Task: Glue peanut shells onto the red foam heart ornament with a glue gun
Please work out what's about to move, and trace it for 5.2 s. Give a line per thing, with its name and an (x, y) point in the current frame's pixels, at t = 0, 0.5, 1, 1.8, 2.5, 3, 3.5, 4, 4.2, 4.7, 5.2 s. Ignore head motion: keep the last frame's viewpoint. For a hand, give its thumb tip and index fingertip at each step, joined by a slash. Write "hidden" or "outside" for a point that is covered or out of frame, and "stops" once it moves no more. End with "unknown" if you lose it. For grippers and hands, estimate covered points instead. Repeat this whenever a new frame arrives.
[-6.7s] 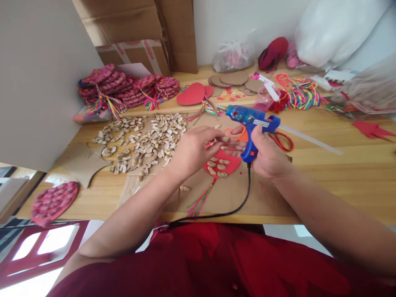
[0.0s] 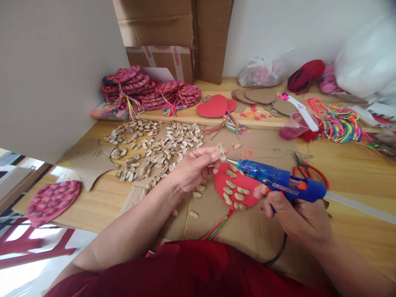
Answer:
blue hot glue gun: hidden (286, 155) (277, 156) stops
peanut shell half: (221, 152) (224, 155) hidden hidden (246, 172) stops
left hand: (223, 153)/(225, 154) (228, 160)/(225, 158) (241, 181)/(241, 181) (239, 180)/(240, 179) (240, 180)/(240, 177) (239, 179)/(239, 178) (239, 178)/(241, 178) (231, 175)/(237, 172) (227, 171)/(233, 171) (238, 177)/(243, 176) (238, 177)/(242, 178)

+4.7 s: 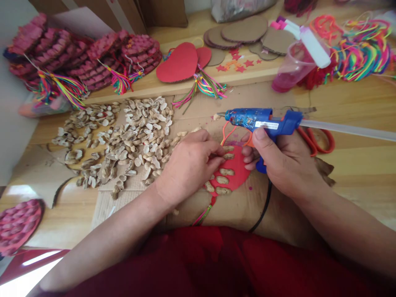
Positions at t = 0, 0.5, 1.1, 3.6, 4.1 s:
blue hot glue gun: (263, 121) (263, 122) (262, 122) (270, 133) (265, 133)
left hand: (220, 157)/(226, 155) (219, 156)/(225, 156) (219, 156)/(225, 158) (211, 174)/(227, 160) (212, 174)/(225, 160)
right hand: (253, 129)/(246, 144) (254, 130)/(244, 144) (253, 130)/(245, 143) (249, 152)/(243, 151) (246, 153)/(242, 148)

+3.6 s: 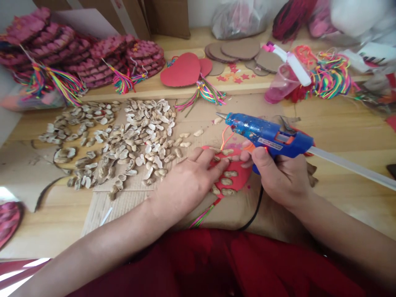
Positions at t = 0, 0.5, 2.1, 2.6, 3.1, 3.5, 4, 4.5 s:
blue hot glue gun: (267, 136) (263, 136) hidden (258, 138) (256, 138) (255, 137) (254, 139) (284, 125)
left hand: (212, 173)/(227, 161) (213, 174)/(225, 161) (212, 169)/(225, 162) (211, 169)/(223, 163) (212, 168)/(222, 163) (212, 168)/(221, 164) (211, 167)/(221, 163) (200, 160)/(218, 150)

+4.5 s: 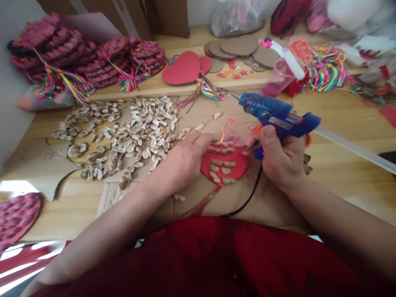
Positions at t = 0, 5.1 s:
blue hot glue gun: (277, 116) (267, 115)
left hand: (201, 151)/(218, 142) (215, 163)/(220, 159)

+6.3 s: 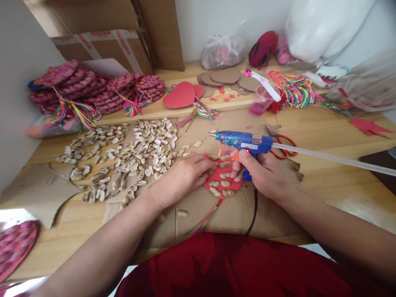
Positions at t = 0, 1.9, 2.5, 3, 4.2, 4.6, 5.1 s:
blue hot glue gun: (245, 144) (254, 140) (258, 137) (256, 136) stops
peanut shell half: hidden hidden (221, 164) (223, 165) (203, 172) (201, 175) (205, 193)
left hand: (210, 172)/(216, 170) (193, 173)/(198, 178) (220, 168)/(224, 162) (220, 171)/(224, 164) (201, 173)/(203, 172) (198, 175)/(200, 176) (202, 190)/(206, 195)
right hand: (238, 150)/(235, 165) (248, 150)/(240, 158) (262, 141)/(236, 153) (260, 139)/(238, 153) (255, 134)/(244, 152) (255, 133)/(244, 152) (252, 135)/(244, 153)

